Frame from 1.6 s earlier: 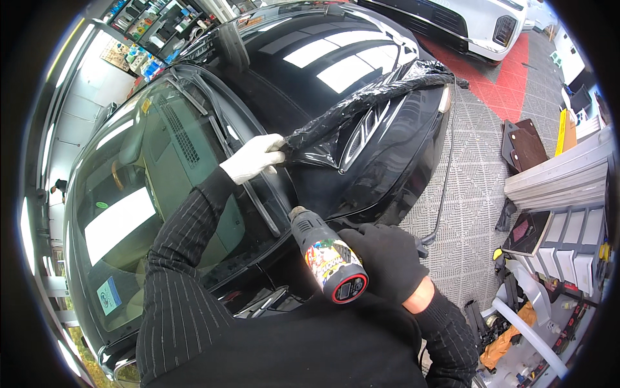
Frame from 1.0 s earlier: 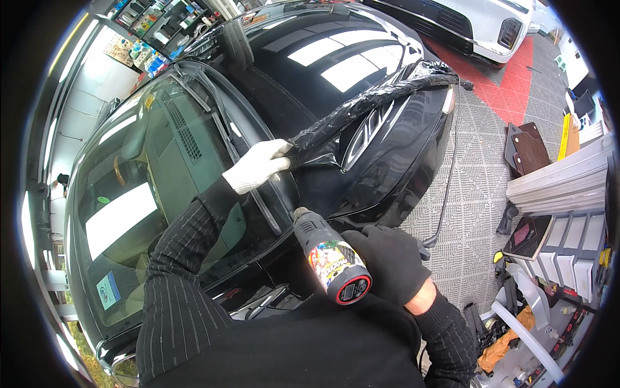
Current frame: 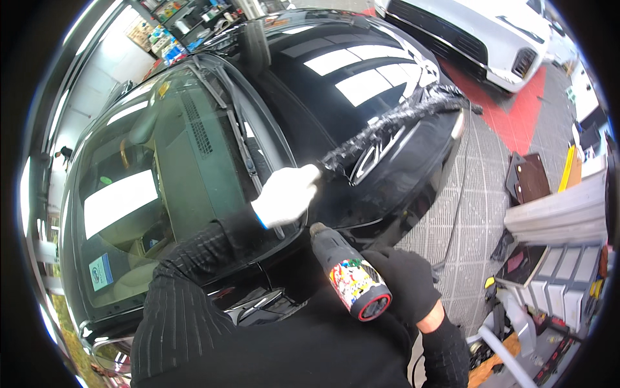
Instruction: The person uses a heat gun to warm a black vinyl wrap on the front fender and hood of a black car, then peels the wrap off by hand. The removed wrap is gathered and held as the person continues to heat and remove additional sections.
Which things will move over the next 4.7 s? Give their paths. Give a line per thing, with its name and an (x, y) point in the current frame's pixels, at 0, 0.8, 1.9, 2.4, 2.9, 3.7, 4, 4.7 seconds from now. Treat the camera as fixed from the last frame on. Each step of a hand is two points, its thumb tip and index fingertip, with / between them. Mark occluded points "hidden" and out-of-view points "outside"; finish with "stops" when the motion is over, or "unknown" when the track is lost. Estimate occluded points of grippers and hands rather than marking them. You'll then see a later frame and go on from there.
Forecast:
left hand: (314, 187)/(315, 179) (314, 184)/(316, 172) (312, 184)/(312, 180) (319, 182)/(321, 177) (319, 186)/(318, 173) (321, 187)/(324, 178) (320, 187)/(327, 173) (300, 187)/(311, 169)
right hand: (368, 283)/(364, 258) (378, 292)/(368, 261) (367, 285)/(368, 263) (374, 286)/(369, 261) (366, 289)/(369, 263) (375, 285)/(370, 260) (375, 287)/(370, 263) (365, 287)/(360, 260)

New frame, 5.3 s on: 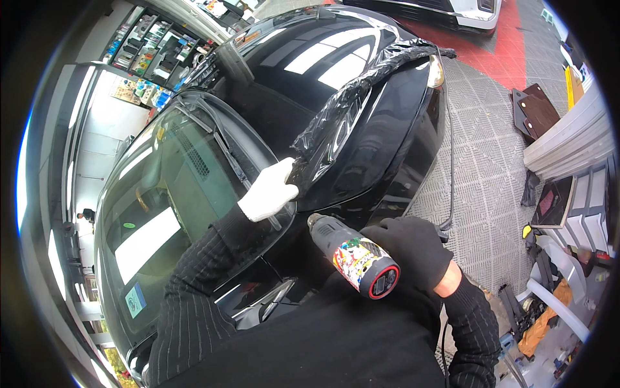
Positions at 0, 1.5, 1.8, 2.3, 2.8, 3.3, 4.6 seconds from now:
grey heat gun with colorful stickers: (353, 257) (357, 257) (367, 261) (366, 265) (360, 266) (356, 267) (384, 261)
left hand: (293, 189)/(301, 173) (295, 188)/(286, 184) (299, 186)/(292, 182) (297, 191)/(296, 174) (298, 191)/(293, 187) (304, 191)/(302, 184) (306, 184)/(306, 174)
right hand: (380, 257)/(365, 234) (377, 262)/(369, 239) (388, 260)/(377, 240) (388, 267)/(378, 248) (378, 274)/(370, 250) (374, 275)/(366, 250) (397, 278)/(391, 248)

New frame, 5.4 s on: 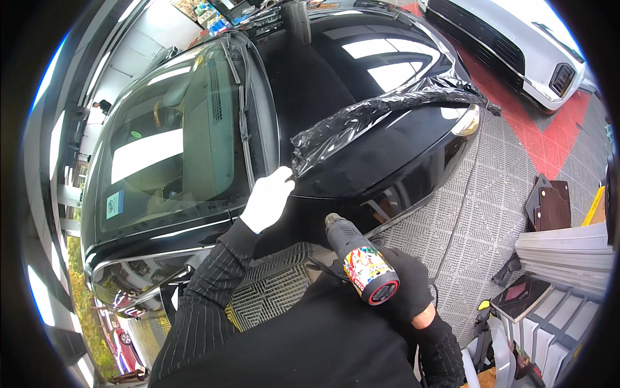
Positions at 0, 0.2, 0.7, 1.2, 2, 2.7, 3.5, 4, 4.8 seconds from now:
grey heat gun with colorful stickers: (360, 260) (385, 258) (417, 233) (435, 207) (435, 196) (456, 190) (463, 180) (457, 177) (439, 183)
crumpled black vinyl wrap: (380, 107) (385, 105) (393, 107) (391, 109) (399, 106) (406, 102) (397, 108) (404, 104) (400, 108)
left hand: (291, 185)/(291, 182) (299, 187)/(297, 184) (329, 202)/(324, 187) (345, 205)/(338, 194) (358, 209)/(351, 200) (366, 211)/(360, 202) (378, 201)/(373, 200) (353, 195)/(321, 170) (328, 195)/(316, 198)
right hand: (368, 277)/(370, 249) (395, 276)/(395, 248) (427, 256)/(425, 230) (447, 235)/(442, 207) (450, 223)/(441, 199) (470, 213)/(459, 187) (481, 195)/(471, 187) (472, 195)/(459, 183) (458, 198)/(444, 177)

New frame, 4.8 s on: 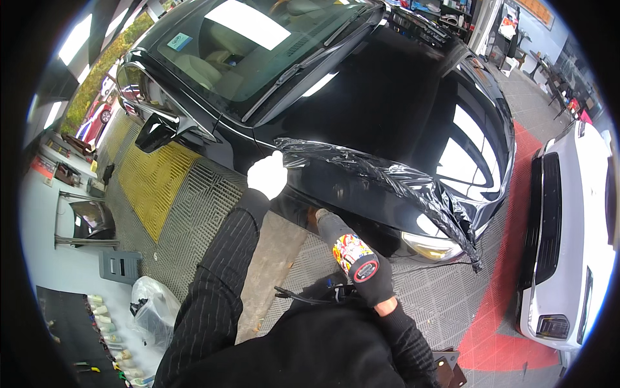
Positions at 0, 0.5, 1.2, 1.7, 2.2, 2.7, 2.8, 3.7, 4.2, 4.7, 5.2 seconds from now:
grey heat gun with colorful stickers: (345, 245) (345, 240) (370, 240) (376, 244) (381, 243) (382, 242) (382, 242) (376, 250) (373, 247) (368, 243) (374, 240)
crumpled black vinyl wrap: (392, 175) (390, 173) (381, 169) (385, 171) (389, 173) (390, 175) (390, 175) (392, 178) (398, 179) (404, 182) (398, 179)
left hand: (284, 168)/(277, 161) (289, 179)/(284, 171) (303, 183)/(300, 180) (307, 191)/(304, 187) (310, 197)/(305, 191) (313, 203)/(306, 197) (314, 203)/(306, 197) (309, 214)/(291, 190) (299, 182)/(293, 165) (301, 184)/(294, 173) (309, 190)/(301, 181)
right hand: (343, 269)/(355, 247) (344, 263)/(355, 241) (361, 260)/(368, 248) (366, 264)/(373, 249) (374, 263)/(377, 251) (376, 264)/(380, 250) (376, 265)/(380, 250) (375, 274)/(375, 255) (375, 266)/(376, 250) (371, 260)/(369, 246) (374, 260)/(373, 245)

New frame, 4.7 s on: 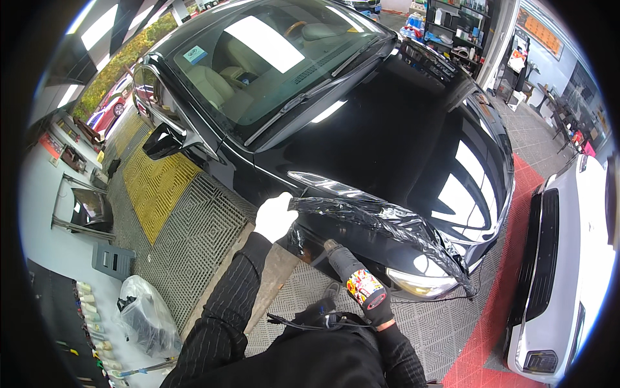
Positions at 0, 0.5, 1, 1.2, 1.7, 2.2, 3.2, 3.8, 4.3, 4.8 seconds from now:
grey heat gun with colorful stickers: (356, 275) (362, 273) (376, 270) (380, 271) (387, 272) (394, 272) (408, 274) (400, 274) (395, 270) (391, 263)
crumpled black vinyl wrap: (395, 220) (389, 216) (387, 214) (387, 214) (386, 212) (384, 206) (383, 201) (377, 212) stops
left hand: (295, 213)/(290, 201) (302, 219)/(295, 209) (312, 233)/(302, 220) (316, 237)/(305, 222) (323, 245)/(310, 229) (329, 250)/(316, 236) (347, 258)/(332, 252) (310, 228)/(320, 229) (313, 243)/(317, 236) (317, 240)/(319, 242)
right hand: (356, 291)/(356, 278) (359, 292)/(360, 277) (372, 293)/(372, 279) (378, 294)/(378, 279) (381, 293)/(386, 280) (389, 292)/(393, 278) (407, 296)/(408, 282) (403, 296)/(402, 281) (398, 302)/(393, 281) (394, 290)/(391, 275)

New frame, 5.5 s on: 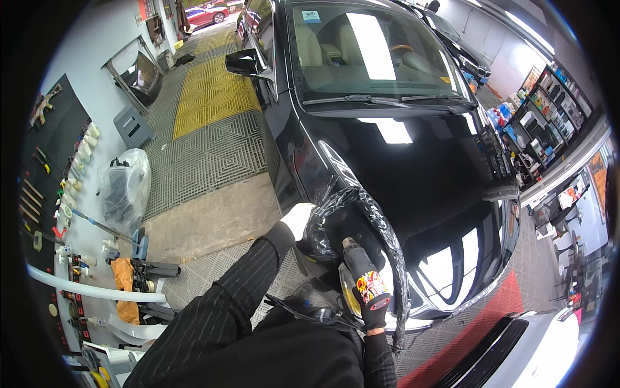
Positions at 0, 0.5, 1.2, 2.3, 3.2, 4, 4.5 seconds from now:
grey heat gun with colorful stickers: (365, 275) (366, 278) (353, 276) (367, 282) (368, 290) (367, 294) (361, 289)
crumpled black vinyl wrap: (371, 209) (370, 211) (371, 224) (368, 219) (370, 224) (361, 215) (368, 224)
left hand: (320, 221)/(322, 218) (314, 199)/(319, 190) (322, 197)/(317, 196) (327, 221)/(325, 223) (329, 232)/(335, 235) (309, 198)/(308, 200) (314, 202)/(320, 192)
right hand: (349, 292)/(359, 283) (352, 296)/(361, 286) (341, 294)/(347, 287) (352, 299)/(363, 288) (359, 309)/(364, 295) (365, 310)/(365, 296) (375, 301)/(363, 288)

